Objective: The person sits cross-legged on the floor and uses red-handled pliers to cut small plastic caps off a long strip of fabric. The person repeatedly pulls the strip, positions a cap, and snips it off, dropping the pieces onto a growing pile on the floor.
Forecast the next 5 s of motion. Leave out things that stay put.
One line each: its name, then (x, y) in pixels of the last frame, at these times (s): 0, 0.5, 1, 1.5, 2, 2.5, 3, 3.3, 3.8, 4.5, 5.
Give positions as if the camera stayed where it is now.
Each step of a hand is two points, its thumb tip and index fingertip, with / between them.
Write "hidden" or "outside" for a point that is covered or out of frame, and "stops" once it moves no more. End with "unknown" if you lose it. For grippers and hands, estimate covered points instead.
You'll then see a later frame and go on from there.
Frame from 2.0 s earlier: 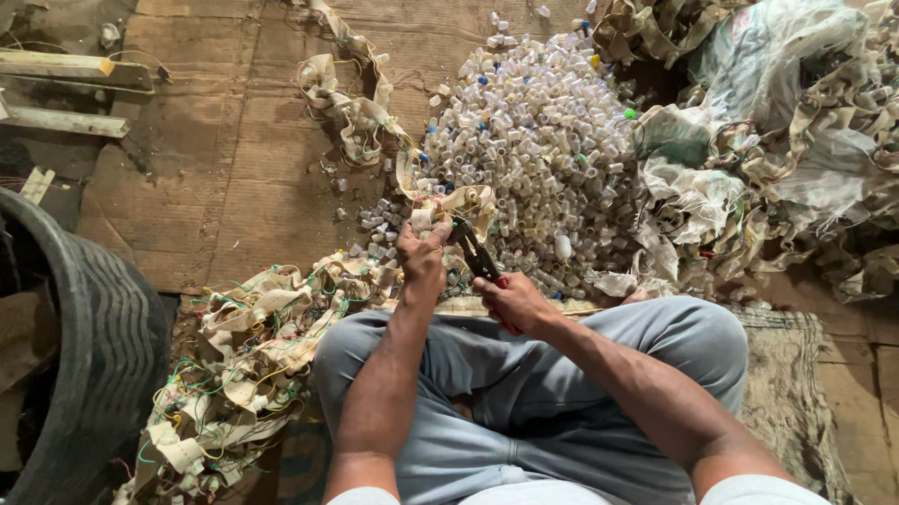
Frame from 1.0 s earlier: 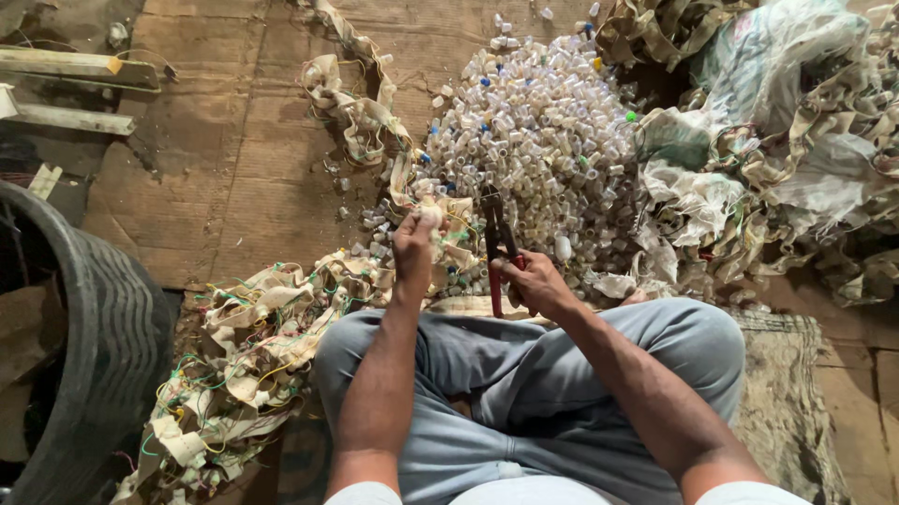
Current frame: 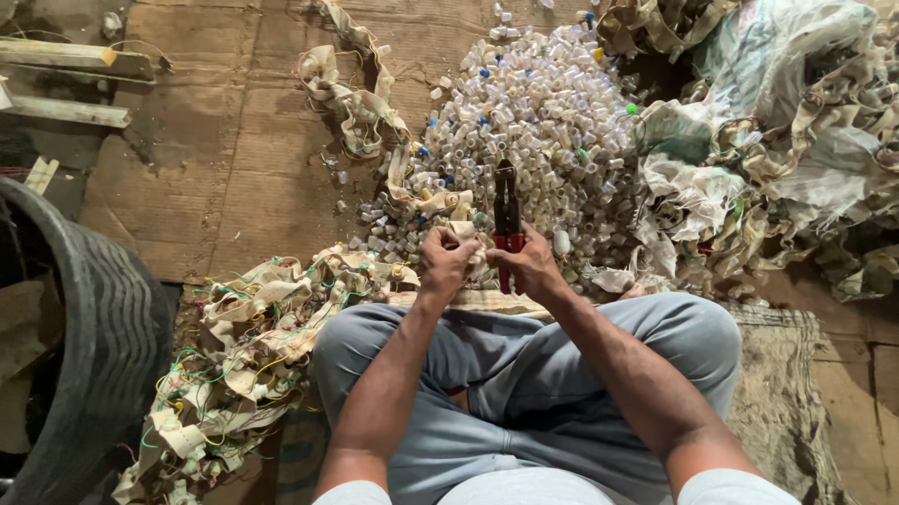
red-handled pliers: (507, 224) (521, 215) (491, 274) (490, 271) (493, 266) (481, 271) (479, 264) (475, 272) (477, 271) (482, 268) (499, 255)
long beige fabric strip with caps and wires: (444, 210) (441, 207) (424, 212) (430, 211) (432, 210) (429, 211) (428, 211) (431, 209) (431, 208) (431, 212) (434, 216)
left hand: (478, 241)/(461, 241) (457, 227)/(446, 233) (451, 222)/(437, 233) (464, 230)/(448, 236) (462, 230)/(449, 236) (438, 221)/(426, 222) (443, 220)/(433, 229) (438, 218)/(429, 229) (442, 222)/(432, 232) (446, 226)/(437, 233) (439, 240)/(430, 227)
right hand: (488, 251)/(499, 236) (511, 238)/(515, 231) (492, 300)/(493, 296) (492, 296)/(489, 282) (504, 295)/(497, 263) (484, 295)/(480, 289) (484, 294)/(475, 276) (483, 298)/(479, 293) (481, 292)/(478, 290) (473, 286)/(482, 295) (496, 267)/(504, 281)

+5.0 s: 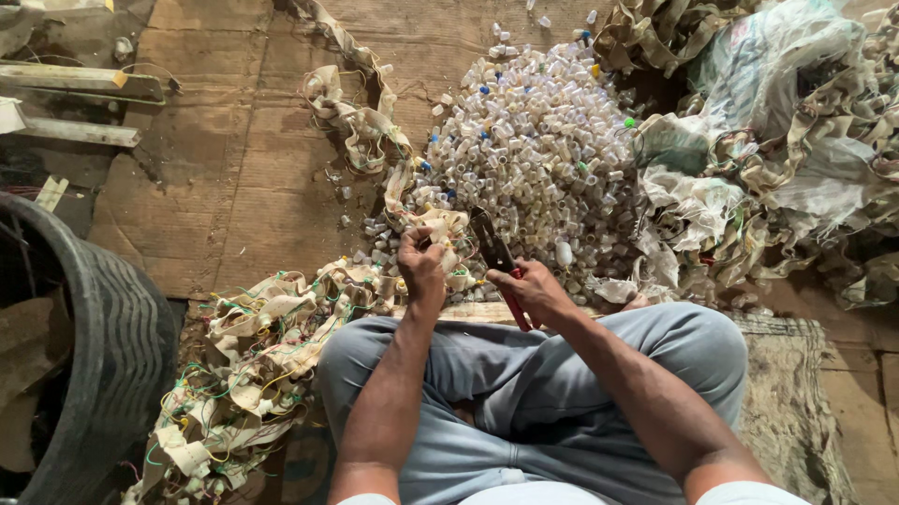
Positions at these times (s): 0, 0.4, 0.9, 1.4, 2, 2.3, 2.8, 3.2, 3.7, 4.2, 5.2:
red-handled pliers: (499, 261) (529, 243) (521, 227) (526, 232) (515, 228) (514, 224) (497, 232) (510, 225) (523, 234) (508, 257) (502, 266)
left hand: (440, 247)/(430, 234) (435, 245)/(430, 231) (485, 272)/(482, 231) (449, 250)/(459, 259) (477, 254)/(469, 239) (482, 262)/(472, 250) (480, 264)/(465, 235) (483, 263)/(487, 246) (487, 250)/(488, 248) (460, 236)/(462, 236) (465, 242)/(464, 243)
right hand: (496, 273)/(505, 287) (522, 253)/(518, 259) (494, 253)/(508, 240) (504, 256)/(513, 238) (494, 257)/(508, 237) (494, 254)/(510, 217) (487, 263)/(495, 224) (494, 254)/(504, 223) (506, 243)/(514, 232) (512, 276)/(505, 253) (513, 287)/(506, 257)

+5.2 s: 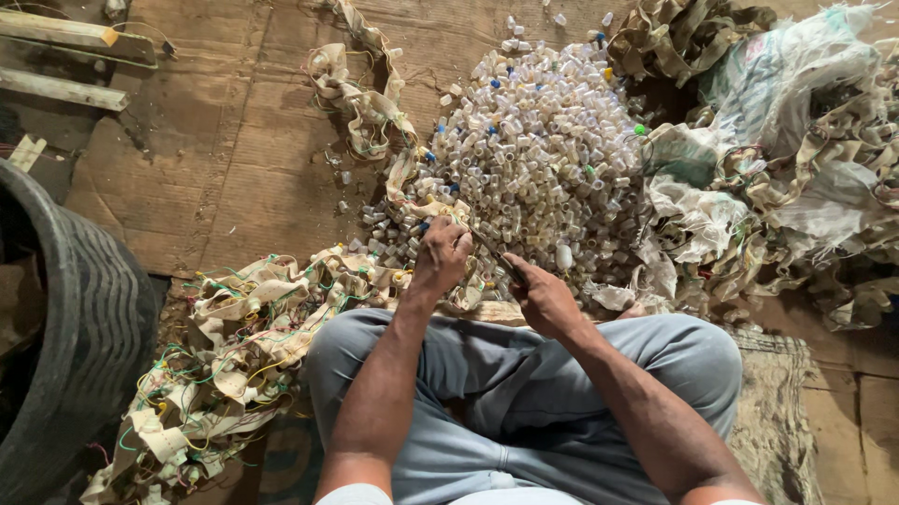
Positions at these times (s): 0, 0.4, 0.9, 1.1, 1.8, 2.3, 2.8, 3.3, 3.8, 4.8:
red-handled pliers: (503, 262) (505, 264) (525, 260) (522, 258) (524, 223) (527, 234) (528, 232) (537, 256) (522, 253) (505, 263)
long beige fabric strip with caps and wires: (438, 210) (441, 206) (439, 211) (442, 209) (459, 223) (450, 220) (452, 222) (426, 203) (419, 199) (424, 190)
left hand: (466, 235)/(465, 236) (469, 233)/(468, 232) (463, 229)/(463, 236) (469, 242)/(466, 248) (498, 274)/(493, 275) (488, 250)/(470, 246) (495, 258)/(491, 249) (470, 228)/(466, 225) (462, 223)/(457, 219) (455, 231)/(458, 230)
right hand: (513, 285)/(508, 254) (500, 283)/(506, 286) (511, 264)/(516, 286) (510, 262)/(516, 281) (504, 240)/(509, 223) (500, 252)/(514, 246) (506, 248)/(516, 244) (525, 259)/(519, 262) (531, 293)/(517, 271) (535, 287)/(521, 253)

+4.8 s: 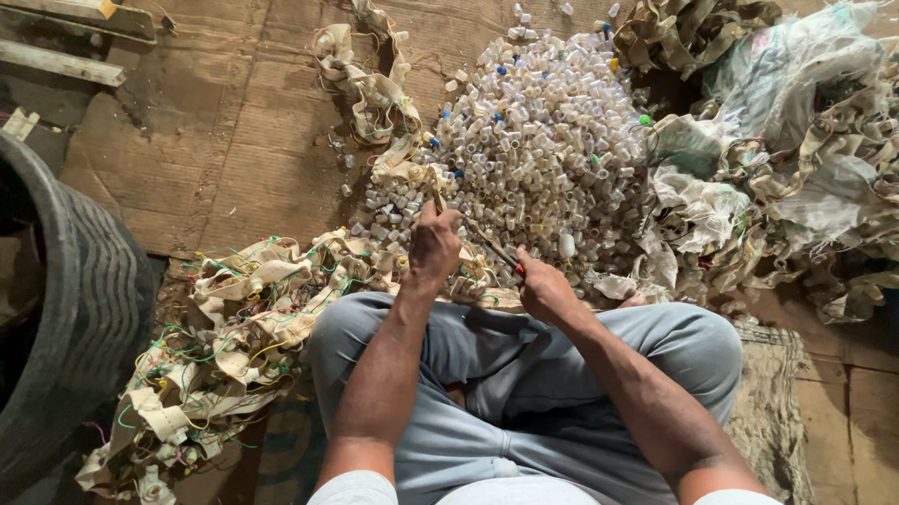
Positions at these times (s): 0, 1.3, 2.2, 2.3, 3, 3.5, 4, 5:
red-handled pliers: (503, 255) (513, 249) (534, 200) (535, 200) (528, 207) (522, 208) (501, 253) (492, 256)
long beige fabric strip with caps and wires: (423, 180) (427, 182) (472, 200) (472, 200) (459, 211) (453, 210) (416, 200) (438, 193)
left hand: (453, 221)/(456, 221) (459, 221)/(461, 217) (496, 265)/(495, 257) (483, 239)/(476, 232) (473, 240)/(477, 237) (480, 233)/(473, 222) (448, 210)/(431, 198) (458, 220)/(452, 208)
right hand: (532, 280)/(519, 245) (507, 259)/(515, 275) (512, 225)/(519, 215) (514, 226)/(522, 213) (503, 238)/(513, 220) (506, 234)/(511, 224) (507, 279)/(499, 271) (505, 279)/(499, 276)

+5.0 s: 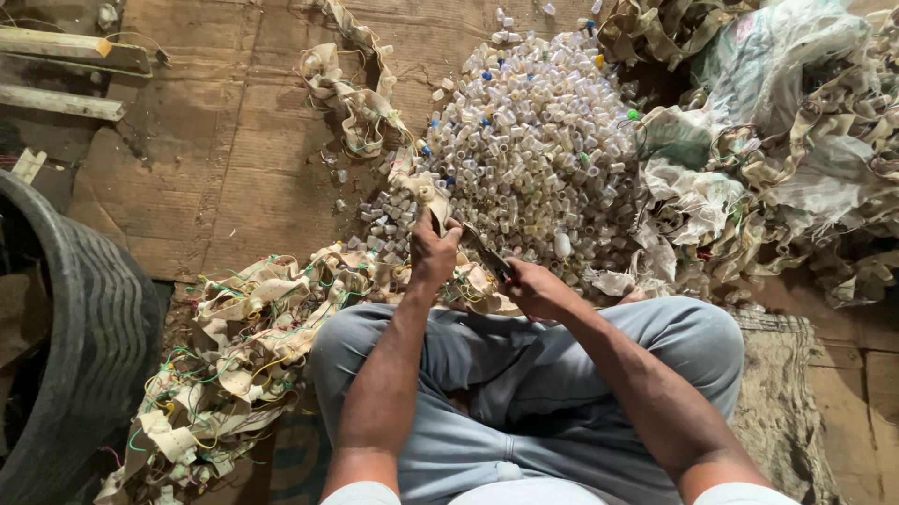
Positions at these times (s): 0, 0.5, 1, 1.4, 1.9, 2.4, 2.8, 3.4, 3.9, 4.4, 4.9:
red-handled pliers: (492, 261) (497, 262) (518, 241) (529, 211) (526, 208) (514, 222) (520, 220) (516, 240) (501, 246) (520, 233) (497, 267)
long beige fabric strip with caps and wires: (434, 203) (418, 216) (441, 202) (468, 209) (466, 210) (458, 220) (460, 215) (427, 216) (427, 212) (419, 206) (429, 205)
left hand: (455, 228)/(449, 217) (447, 223)/(432, 209) (460, 238)/(459, 228) (474, 255)/(479, 250) (467, 234)/(468, 237) (481, 237)/(476, 232) (482, 243)/(471, 231) (457, 225)/(444, 220) (448, 227)/(440, 220) stops
right hand: (506, 283)/(501, 280) (493, 266)/(491, 286) (509, 247)/(509, 264) (509, 227)/(514, 222) (505, 227)/(510, 219) (491, 236)/(498, 228) (497, 233)/(504, 226) (509, 245)/(509, 247) (510, 266)/(505, 263) (515, 248)/(511, 264) (502, 291)/(514, 297)

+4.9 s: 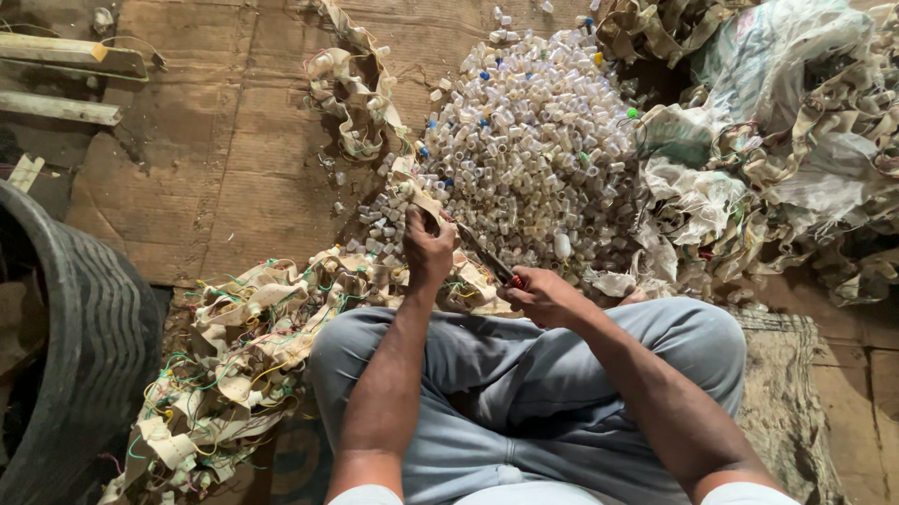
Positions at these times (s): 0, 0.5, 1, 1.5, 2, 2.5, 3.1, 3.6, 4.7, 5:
red-handled pliers: (496, 267) (491, 267) (495, 270) (498, 273) (489, 262) (514, 257) (489, 274) (487, 278) (488, 266) (488, 265)
long beige fabric strip with caps and wires: (427, 205) (438, 204) (447, 200) (445, 202) (432, 202) (420, 206) (426, 204) (438, 207) stops
left hand: (444, 224)/(433, 217) (451, 231)/(442, 222) (457, 239)/(452, 226) (458, 239)/(453, 224) (454, 229)/(445, 217) (442, 222)/(437, 213) (444, 229)/(441, 216) (447, 236)/(451, 221) (456, 227)/(451, 214) (449, 223)/(443, 210)
right hand: (501, 290)/(513, 297) (498, 291)/(509, 297) (500, 294)/(517, 294) (496, 289)/(516, 307) (482, 286)/(494, 291) (502, 262)/(505, 281) (490, 296)/(497, 303) (490, 299)/(499, 307) (478, 274)/(491, 291) (479, 273)/(490, 291)

